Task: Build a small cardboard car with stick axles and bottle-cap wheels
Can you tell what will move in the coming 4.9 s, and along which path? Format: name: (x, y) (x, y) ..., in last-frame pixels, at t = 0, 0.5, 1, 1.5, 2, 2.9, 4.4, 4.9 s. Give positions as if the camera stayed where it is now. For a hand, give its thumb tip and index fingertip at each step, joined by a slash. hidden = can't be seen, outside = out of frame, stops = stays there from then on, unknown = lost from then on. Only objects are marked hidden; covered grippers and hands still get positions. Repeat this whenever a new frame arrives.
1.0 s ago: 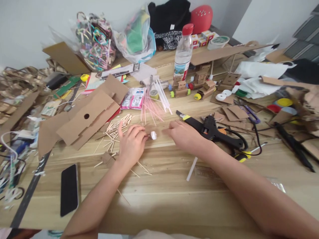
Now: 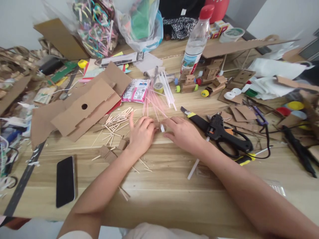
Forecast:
stick axle with white bottle-cap wheels: (159, 128) (156, 136) (151, 133) (152, 131) (157, 132) (157, 131) (154, 131) (153, 130)
left hand: (154, 127)/(156, 130) (149, 130)/(150, 131) (131, 119)/(134, 123) (143, 133)/(147, 126) (151, 135)/(153, 127) (148, 133)/(152, 132) stops
right hand: (166, 132)/(161, 126) (165, 142)/(155, 129) (153, 131)/(153, 136) (154, 129)/(153, 134) (164, 133)/(159, 127) (161, 133)/(156, 129) (156, 131)/(153, 134) (155, 131)/(152, 133)

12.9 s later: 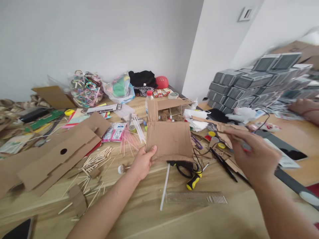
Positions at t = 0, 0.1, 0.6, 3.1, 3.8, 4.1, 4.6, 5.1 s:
square cardboard sheet: (169, 141) (170, 148) (157, 171) (93, 182) (114, 162) (125, 153) stops
black scissors: (186, 170) hidden hidden (186, 166) (201, 139) (182, 186) (165, 183) (167, 181)
torn cardboard scrap: (225, 129) (214, 124) (223, 137) stops
left hand: (162, 144)/(157, 144) (161, 151)/(156, 150) (140, 173)/(137, 171) (93, 194)/(90, 184) (108, 169)/(105, 166) (118, 159)/(116, 154) stops
right hand: (222, 137)/(216, 134) (208, 135)/(206, 131) (148, 135)/(156, 142) (183, 170)/(181, 169) (189, 144)/(192, 148) (177, 196)/(160, 196) (155, 192)/(159, 195) (151, 186)/(163, 194)

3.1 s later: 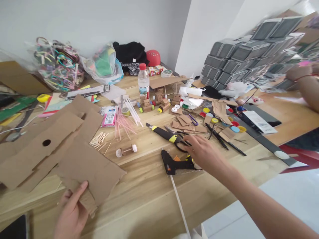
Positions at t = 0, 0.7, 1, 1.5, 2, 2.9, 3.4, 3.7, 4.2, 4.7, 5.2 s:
square cardboard sheet: (91, 169) (112, 147) (123, 136) (124, 137) (124, 137) (127, 138) (135, 139) (139, 144) (137, 144) (140, 147) (145, 150)
black scissors: (183, 143) (201, 115) (182, 162) (166, 161) (167, 159) (168, 158) (173, 157) (174, 158) (173, 159) (174, 155) (176, 155)
left hand: (93, 180)/(87, 172) (106, 154)/(102, 152) (116, 143)/(113, 138) (119, 143)/(114, 136) (119, 143)/(115, 137) (123, 145)/(120, 136) (130, 143)/(127, 136) (134, 146)/(130, 138) (134, 147)/(130, 139) (137, 149)/(132, 141) (143, 153)/(136, 142)
right hand: (182, 146)/(180, 146) (191, 119)/(192, 124) (185, 170)/(163, 172) (164, 170)/(164, 172) (155, 165)/(166, 170) (158, 159)/(169, 168) (160, 157)/(173, 166) (164, 158)/(174, 165) (163, 158)/(174, 172) (161, 155)/(172, 171) (162, 150)/(172, 166)

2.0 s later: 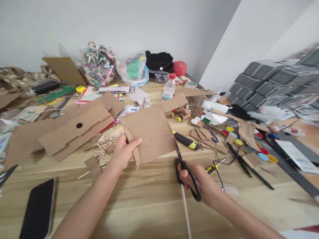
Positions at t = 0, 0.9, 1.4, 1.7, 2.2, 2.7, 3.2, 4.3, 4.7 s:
square cardboard sheet: (149, 135) (151, 137) (158, 139) (161, 145) (159, 144) (162, 148) (165, 152) (169, 158) (173, 162)
black scissors: (183, 166) (185, 166) (192, 166) (194, 166) (192, 167) (192, 165) (195, 164) (199, 162) (200, 160)
left hand: (145, 139)/(139, 134) (149, 141)/(144, 134) (154, 142)/(150, 135) (158, 145)/(152, 138) (158, 146)/(152, 138) (160, 148)/(154, 140) (164, 153)/(157, 143) (167, 159)/(163, 150) (168, 162)/(167, 154)
right hand: (172, 168)/(181, 177) (175, 164)/(184, 176) (180, 162)/(191, 174) (186, 163)/(192, 174) (184, 163)/(189, 181) (180, 160)/(187, 180) (182, 156)/(188, 174) (186, 152)/(195, 172) (189, 149)/(199, 166)

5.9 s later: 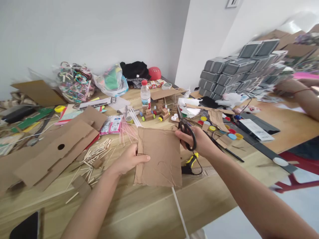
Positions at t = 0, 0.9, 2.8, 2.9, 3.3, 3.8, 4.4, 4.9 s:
square cardboard sheet: (159, 157) (138, 140) (167, 168) (166, 169) (143, 139) (141, 131) (142, 127) (116, 144)
black scissors: (184, 130) (168, 151) hidden hidden (183, 133) (157, 178) (160, 171) (204, 147)
left hand: (153, 159)/(148, 149) (140, 147)/(134, 137) (154, 178)/(171, 162) (153, 178)/(170, 162) (140, 145)/(141, 146) (135, 135)/(135, 143) (145, 151)/(137, 148) (123, 172)/(112, 169)
right hand: (171, 134)/(180, 140) (152, 151)/(161, 157) unknown

